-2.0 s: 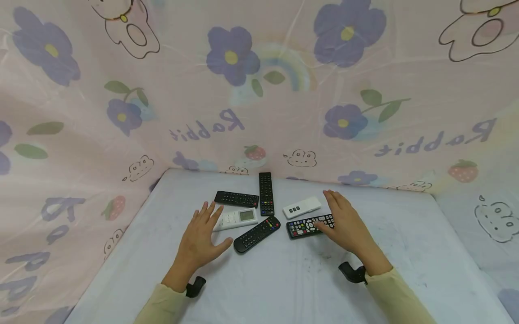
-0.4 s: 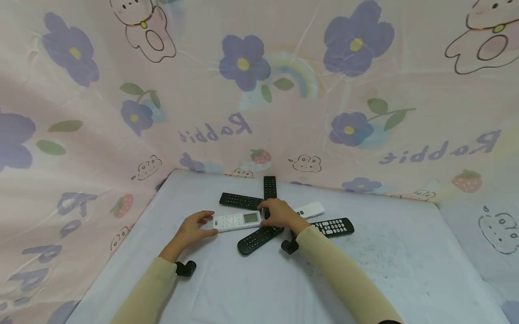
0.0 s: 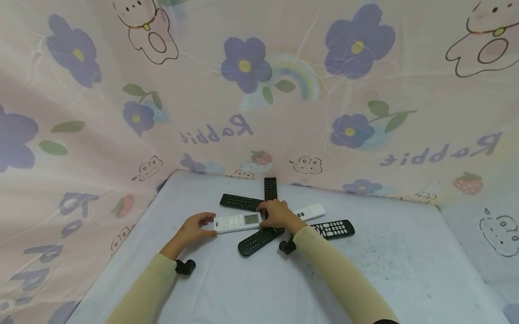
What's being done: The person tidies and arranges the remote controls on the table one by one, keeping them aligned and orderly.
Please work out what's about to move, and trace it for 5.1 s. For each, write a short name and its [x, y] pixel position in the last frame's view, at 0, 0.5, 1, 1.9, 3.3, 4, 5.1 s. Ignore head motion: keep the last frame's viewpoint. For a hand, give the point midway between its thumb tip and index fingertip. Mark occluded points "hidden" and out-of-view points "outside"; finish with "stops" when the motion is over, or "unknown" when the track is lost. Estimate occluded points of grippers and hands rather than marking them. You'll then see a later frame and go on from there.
white remote with display: [238, 222] [238, 223] [237, 223] [235, 225] [232, 237] [223, 247] [224, 240]
left hand: [217, 225] [217, 227] [216, 225] [214, 228] [223, 252] [216, 265] [216, 259]
right hand: [259, 220] [258, 221] [257, 222] [256, 222] [246, 221] [234, 226] [238, 221]

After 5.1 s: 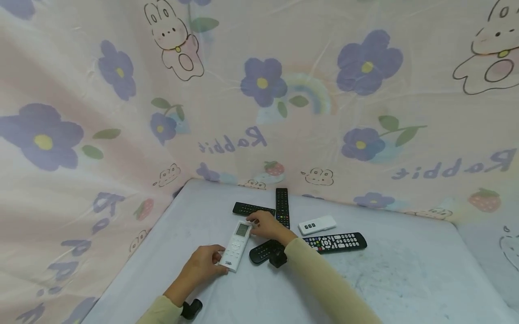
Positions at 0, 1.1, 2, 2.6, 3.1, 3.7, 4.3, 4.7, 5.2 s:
black remote with rounded ends: [267, 250] [270, 246] [272, 247] [265, 250] [257, 254] [250, 253] stops
left hand: [228, 264] [259, 256] [262, 259] [256, 266] [250, 275] [248, 274] [245, 274] [239, 247] [234, 219]
right hand: [250, 228] [288, 238] [289, 239] [280, 235] [266, 237] [256, 236] [255, 235] [264, 227] [270, 218]

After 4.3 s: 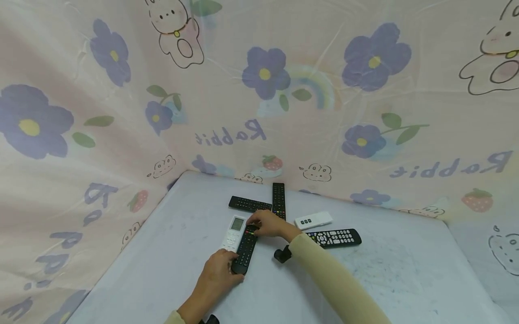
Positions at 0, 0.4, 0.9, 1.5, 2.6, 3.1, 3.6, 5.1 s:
black rectangular remote: [251, 205] [251, 205] [251, 205] [250, 206] [251, 206] [253, 205] [256, 211] [261, 252]
left hand: [242, 269] [236, 242] [231, 213] [234, 204] [234, 202] [236, 207] [242, 217] [254, 272]
right hand: [252, 230] [261, 223] [267, 213] [265, 210] [266, 210] [270, 208] [276, 209] [267, 231]

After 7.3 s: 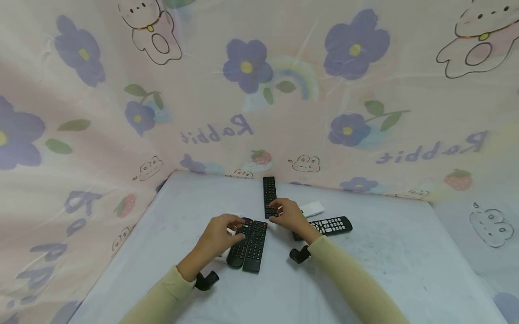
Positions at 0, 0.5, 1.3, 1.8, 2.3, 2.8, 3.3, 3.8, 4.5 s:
left hand: [246, 231] [258, 193] [269, 180] [270, 184] [270, 183] [269, 182] [263, 182] [257, 185] [254, 195]
right hand: [271, 214] [275, 216] [274, 215] [276, 215] [275, 215] [276, 215] [282, 212] [285, 209] [293, 210]

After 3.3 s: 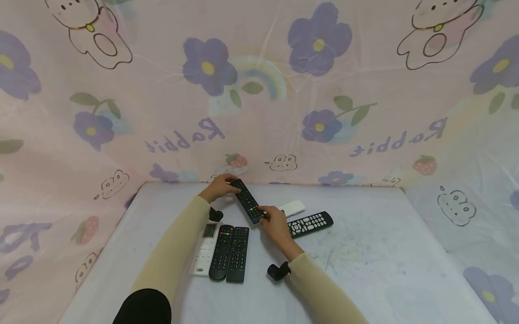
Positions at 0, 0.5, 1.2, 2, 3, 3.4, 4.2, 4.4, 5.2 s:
long black remote with colored buttons: [247, 201] [245, 202] [248, 207] [250, 213] [248, 236] [250, 247] [248, 252] stops
left hand: [241, 185] [234, 189] [232, 200] [232, 223] [249, 254] [256, 263] [256, 268] [257, 269] [262, 274]
right hand: [262, 215] [264, 212] [273, 212] [281, 201] [267, 209] [261, 217] [256, 224] [256, 225] [257, 228]

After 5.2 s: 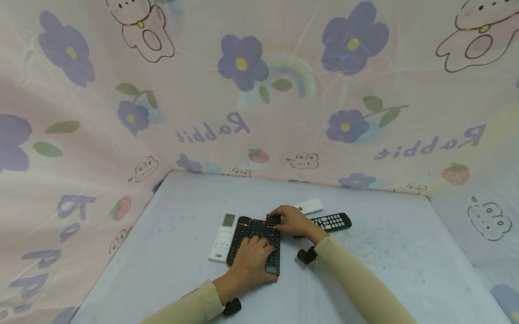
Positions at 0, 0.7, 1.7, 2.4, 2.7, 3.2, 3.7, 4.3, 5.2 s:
long black remote with colored buttons: [272, 242] [276, 252] stops
black remote with white buttons: [324, 223] [324, 223] [320, 226] [323, 225] [324, 225] [320, 230] [312, 241] [302, 248] [293, 245]
left hand: [279, 266] [288, 248] [299, 233] [300, 232] [301, 231] [291, 223] [289, 216] [290, 218] [288, 215]
right hand: [275, 223] [296, 212] [339, 222] [344, 224] [347, 224] [344, 238] [330, 265] [309, 274] [296, 272]

